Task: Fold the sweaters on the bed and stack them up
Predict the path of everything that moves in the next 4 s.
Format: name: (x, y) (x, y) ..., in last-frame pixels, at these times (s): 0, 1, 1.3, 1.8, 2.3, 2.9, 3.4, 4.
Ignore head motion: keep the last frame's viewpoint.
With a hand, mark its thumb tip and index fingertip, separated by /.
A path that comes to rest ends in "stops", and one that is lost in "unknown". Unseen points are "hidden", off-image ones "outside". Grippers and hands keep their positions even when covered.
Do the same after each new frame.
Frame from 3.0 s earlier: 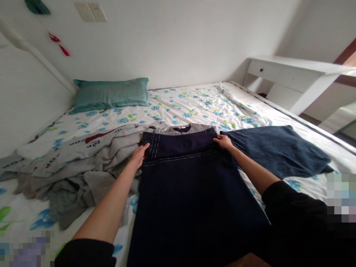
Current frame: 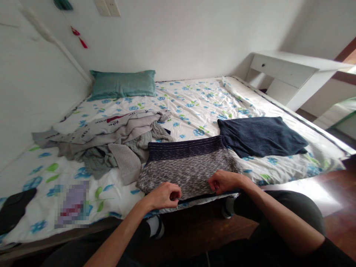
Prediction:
left hand: (175, 203)/(177, 203) (174, 204)/(177, 200) (173, 190)/(174, 188) (212, 200)/(214, 176) (216, 195)/(221, 189) (218, 143)/(220, 137) (224, 149)/(225, 141) (239, 169)/(234, 156)
right hand: (218, 193)/(214, 192) (217, 197)/(212, 193) (217, 156)/(217, 157) (214, 136)/(220, 141) (214, 132)/(218, 135) (222, 151)/(230, 150) (220, 147)/(226, 150) (218, 136)/(221, 138)

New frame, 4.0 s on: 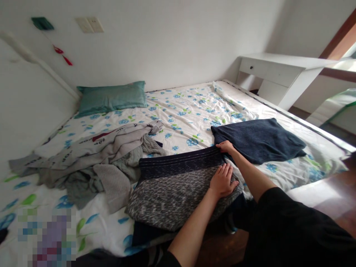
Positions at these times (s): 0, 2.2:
left hand: (239, 184)/(233, 168) (138, 209)/(133, 212)
right hand: (214, 146)/(217, 147) (221, 171)/(225, 169)

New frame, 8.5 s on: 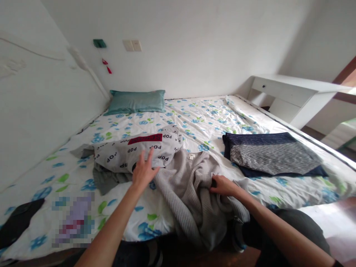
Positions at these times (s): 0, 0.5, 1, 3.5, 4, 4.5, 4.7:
light gray ribbed sweater: (195, 193) (189, 192) (194, 196) (206, 211) (209, 205) (212, 202) (211, 202)
gray POP-print sweater with red and navy panels: (142, 151) (136, 119) (127, 136) stops
gray-green cable-knit sweater: (108, 177) (108, 177) (108, 177) (108, 177) (108, 177) (124, 148) (129, 138)
left hand: (161, 168)/(155, 153) (109, 109)/(114, 109) (177, 160)/(179, 155) (218, 249)/(216, 242) (185, 197)/(187, 201) unknown
right hand: (209, 191)/(209, 185) (211, 199)/(208, 186) (220, 204)/(217, 198) unknown

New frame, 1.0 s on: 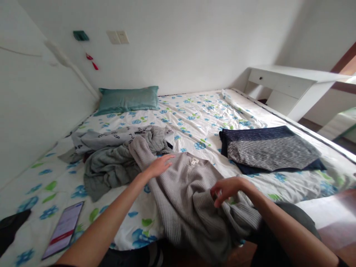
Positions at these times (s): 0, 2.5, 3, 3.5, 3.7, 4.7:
light gray ribbed sweater: (190, 199) (202, 214) (206, 207) (209, 204) (208, 204) (218, 207)
gray-green cable-knit sweater: (111, 167) (111, 167) (111, 167) (115, 148) (117, 141) (107, 152)
left hand: (171, 161)/(173, 155) (215, 255)/(214, 246) (179, 203)/(183, 205) unknown

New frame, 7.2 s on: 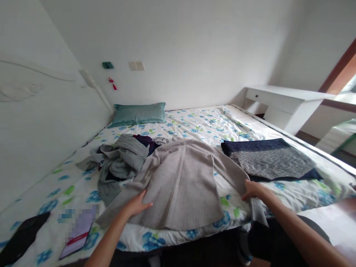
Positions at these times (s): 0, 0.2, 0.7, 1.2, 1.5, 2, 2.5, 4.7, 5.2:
light gray ribbed sweater: (185, 185) (185, 184) (187, 187) (194, 204) (193, 197) (193, 194) (194, 194) (192, 192) (202, 189)
left hand: (150, 201)/(148, 191) (146, 205)/(145, 201) (156, 206)/(154, 201) (152, 229)/(153, 223) (143, 189)/(143, 189) (112, 175)/(106, 173) (115, 175)/(111, 176) (106, 179)/(106, 179) (106, 183)/(108, 182)
right hand: (245, 199)/(242, 192) (249, 194)/(240, 188) (234, 177)/(239, 179) (246, 227)/(246, 219) (232, 180)/(232, 179) (241, 149)/(242, 147) (245, 142)/(243, 142) (227, 229)/(220, 220) (241, 203)/(250, 203)

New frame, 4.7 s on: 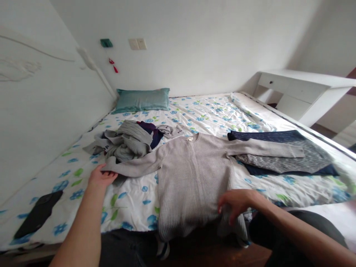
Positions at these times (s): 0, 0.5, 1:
light gray ribbed sweater: (195, 182) (205, 180) (206, 181)
left hand: (109, 165)/(109, 165) (109, 168)/(111, 168) (182, 192)/(175, 194)
right hand: (230, 220)/(223, 211) (246, 195)/(255, 196) (244, 195)/(248, 189)

